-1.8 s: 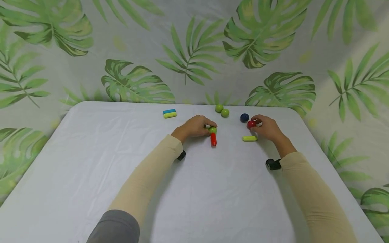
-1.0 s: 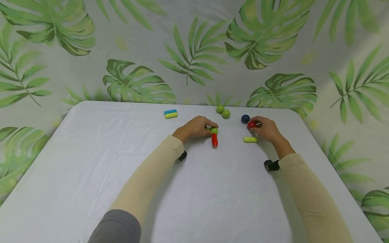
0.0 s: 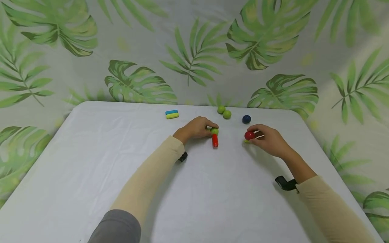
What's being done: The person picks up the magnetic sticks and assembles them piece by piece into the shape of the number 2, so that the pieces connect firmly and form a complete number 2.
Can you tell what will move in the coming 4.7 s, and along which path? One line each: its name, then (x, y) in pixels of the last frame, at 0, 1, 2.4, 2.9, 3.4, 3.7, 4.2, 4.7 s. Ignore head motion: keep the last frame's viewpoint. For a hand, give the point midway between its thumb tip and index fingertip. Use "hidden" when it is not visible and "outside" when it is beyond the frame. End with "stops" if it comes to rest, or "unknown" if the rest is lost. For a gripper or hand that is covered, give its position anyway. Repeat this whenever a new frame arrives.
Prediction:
red magnetic ball: (249, 136) (230, 164) (219, 153) (216, 151) stops
left hand: (218, 131) (218, 131) (217, 131) (217, 131) (217, 131) (218, 131) (201, 127) (199, 128)
right hand: (251, 136) (232, 165) (222, 151) (220, 150) (219, 149) (219, 149) (220, 149) (217, 148)

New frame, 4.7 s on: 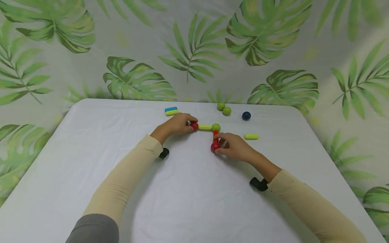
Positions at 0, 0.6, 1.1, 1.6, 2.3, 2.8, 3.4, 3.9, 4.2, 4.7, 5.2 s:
yellow magnetic stick: (171, 113) (171, 113) (172, 113) (172, 113) (174, 113) (174, 120) (190, 137) (193, 135) (194, 139) (197, 143) (199, 145)
left hand: (198, 125) (198, 124) (193, 120) (177, 113) (175, 116) (176, 119) (192, 136) (196, 135) (196, 140) (199, 144) (201, 144)

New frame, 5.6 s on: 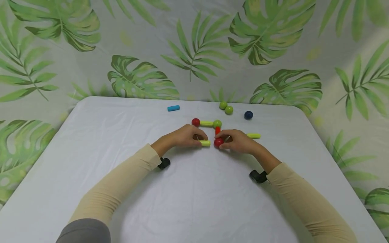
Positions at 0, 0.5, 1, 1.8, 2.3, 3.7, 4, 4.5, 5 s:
green magnetic ball: (223, 105) (223, 105) (223, 105) (223, 105) (223, 105) (223, 105) (223, 106) (215, 109) (214, 110)
left hand: (207, 143) (210, 142) (211, 143) (211, 143) (211, 137) (222, 105) (222, 108) (219, 111) (217, 112)

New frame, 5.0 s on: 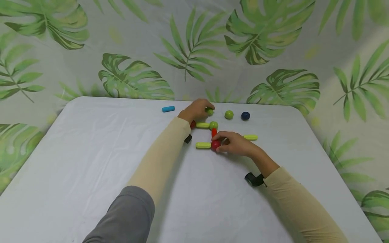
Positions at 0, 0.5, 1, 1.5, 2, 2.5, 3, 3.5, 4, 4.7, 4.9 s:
green magnetic ball: (210, 111) (209, 108) (210, 112) (200, 119) (167, 148) (162, 153) (165, 150) (175, 148) (184, 147) (189, 146) (190, 146)
left hand: (214, 112) (214, 109) (214, 113) (204, 119) (173, 146) (168, 153) (171, 150) (180, 147) (189, 146) (194, 145) (195, 145)

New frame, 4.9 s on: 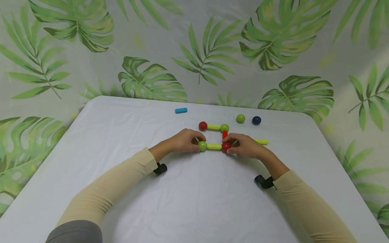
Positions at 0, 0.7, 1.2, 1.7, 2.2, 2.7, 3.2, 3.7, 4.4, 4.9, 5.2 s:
yellow magnetic stick: (262, 142) (262, 142) (262, 142) (262, 142) (262, 142) (262, 142) (262, 142) (258, 142) (255, 144) (243, 159) (235, 162)
left hand: (206, 146) (205, 144) (204, 143) (205, 141) stops
right hand: (227, 147) (226, 147) (225, 146) (226, 144) (225, 143) (242, 139) (267, 141) (257, 141) (254, 144) (242, 155) (234, 158)

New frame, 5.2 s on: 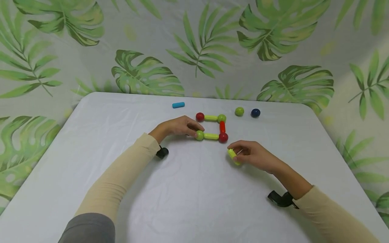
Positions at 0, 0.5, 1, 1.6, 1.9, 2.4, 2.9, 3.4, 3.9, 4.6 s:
yellow magnetic stick: (234, 157) (211, 155) (202, 150) (201, 147) stops
right hand: (233, 153) (211, 151) (204, 146) (203, 143) (202, 143) (202, 143) (202, 143) (208, 144) (250, 120) (264, 112)

